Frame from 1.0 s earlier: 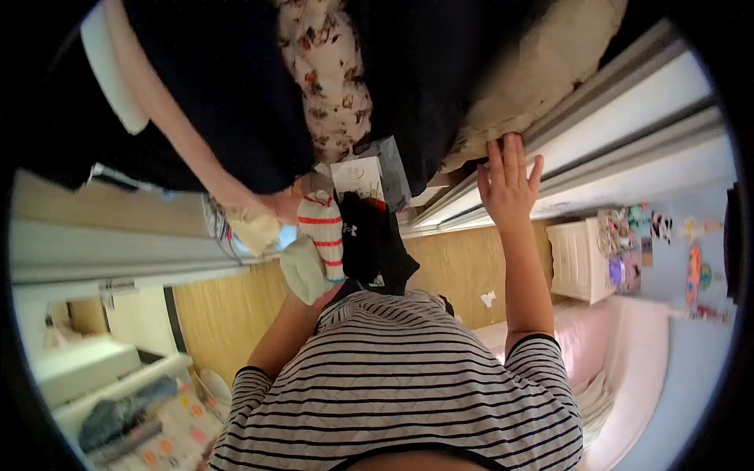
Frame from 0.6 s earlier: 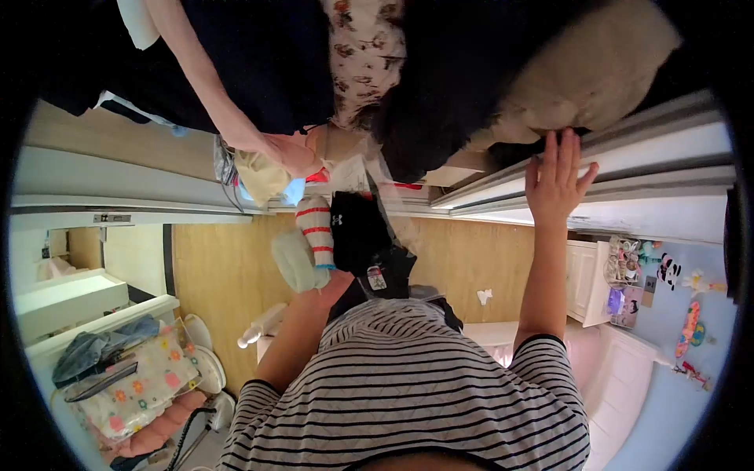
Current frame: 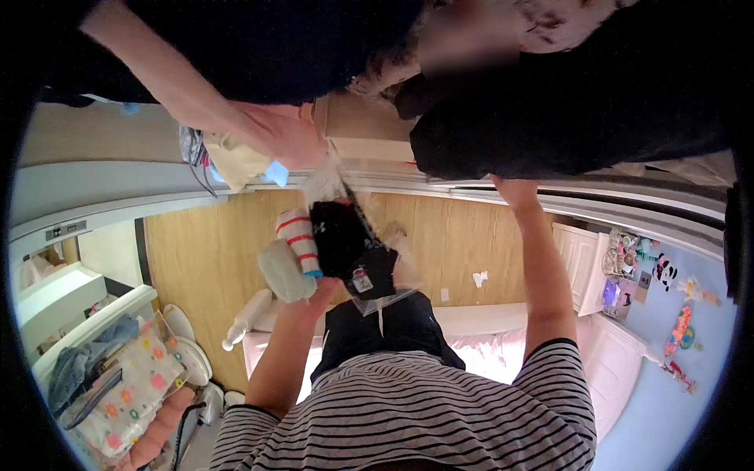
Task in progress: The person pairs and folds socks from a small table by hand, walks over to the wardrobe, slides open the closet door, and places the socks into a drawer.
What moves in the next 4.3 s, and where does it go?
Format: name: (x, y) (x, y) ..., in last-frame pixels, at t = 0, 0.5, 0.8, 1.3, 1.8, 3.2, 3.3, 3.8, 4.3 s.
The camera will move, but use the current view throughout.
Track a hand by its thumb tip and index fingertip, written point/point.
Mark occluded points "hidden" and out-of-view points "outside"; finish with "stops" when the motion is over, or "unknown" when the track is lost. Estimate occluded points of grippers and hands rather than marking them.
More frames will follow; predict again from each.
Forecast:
bunch of rolled socks (striped, pale green, black): (306, 250) (341, 232) (347, 228) (354, 230) (346, 239) (370, 249) (368, 250) (384, 242) (382, 239)
black socks in clear plastic packet: (368, 257) (390, 238) (397, 236) (400, 231) (392, 226) (414, 242) (412, 241) (432, 238) (428, 241)
wooden drawer of assorted socks: hidden (389, 167) (389, 167) (389, 167) (389, 167) (389, 167) (389, 167) (389, 174) (429, 215)
white sliding wardrobe door: (577, 192) (560, 198) (565, 200) stops
left hand: (313, 260)/(315, 237) (344, 240)/(343, 221) (330, 227)/(350, 218) (340, 227)/(355, 217) (351, 248)/(344, 226) (359, 244)/(367, 226) (360, 244)/(366, 228) (378, 234)/(385, 227) (364, 238)/(377, 231)
right hand: (489, 172)/(494, 156) (507, 178)/(511, 155) (523, 182)/(528, 161) (495, 174)/(500, 164) (450, 166)/(438, 159) (515, 180)/(506, 186) (513, 179)/(505, 182) (510, 192)/(505, 192) (491, 240)/(502, 243)

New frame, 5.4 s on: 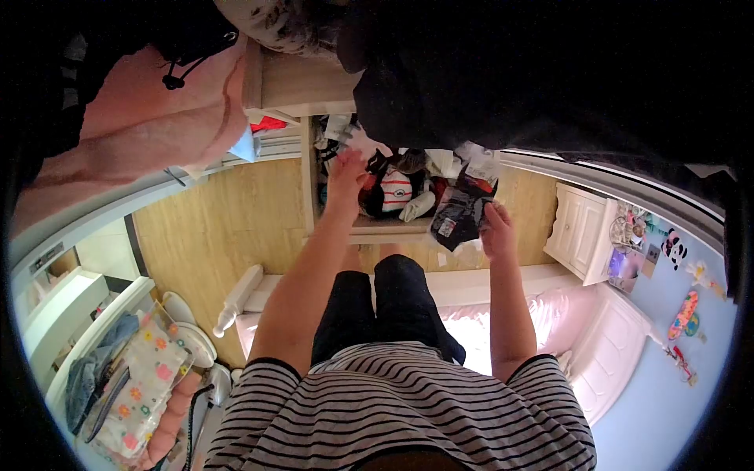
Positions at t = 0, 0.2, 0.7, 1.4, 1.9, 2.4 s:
black socks in clear plastic packet: (463, 205) (449, 206) (463, 212) (459, 162) (459, 162) hidden
wooden drawer of white and pink garments: (324, 107) (324, 107) (327, 121) (411, 188) (410, 188) (411, 146)
left hand: (353, 157)/(350, 150) (336, 112)/(344, 106) (335, 128)/(347, 119) (330, 214)/(341, 212) (344, 214)/(355, 216) (347, 145)/(357, 143)
right hand: (488, 205)/(488, 205) (473, 207)/(474, 206) (488, 207)/(490, 206) (477, 209)/(459, 194) (413, 205)/(423, 176) (437, 238)/(438, 218)

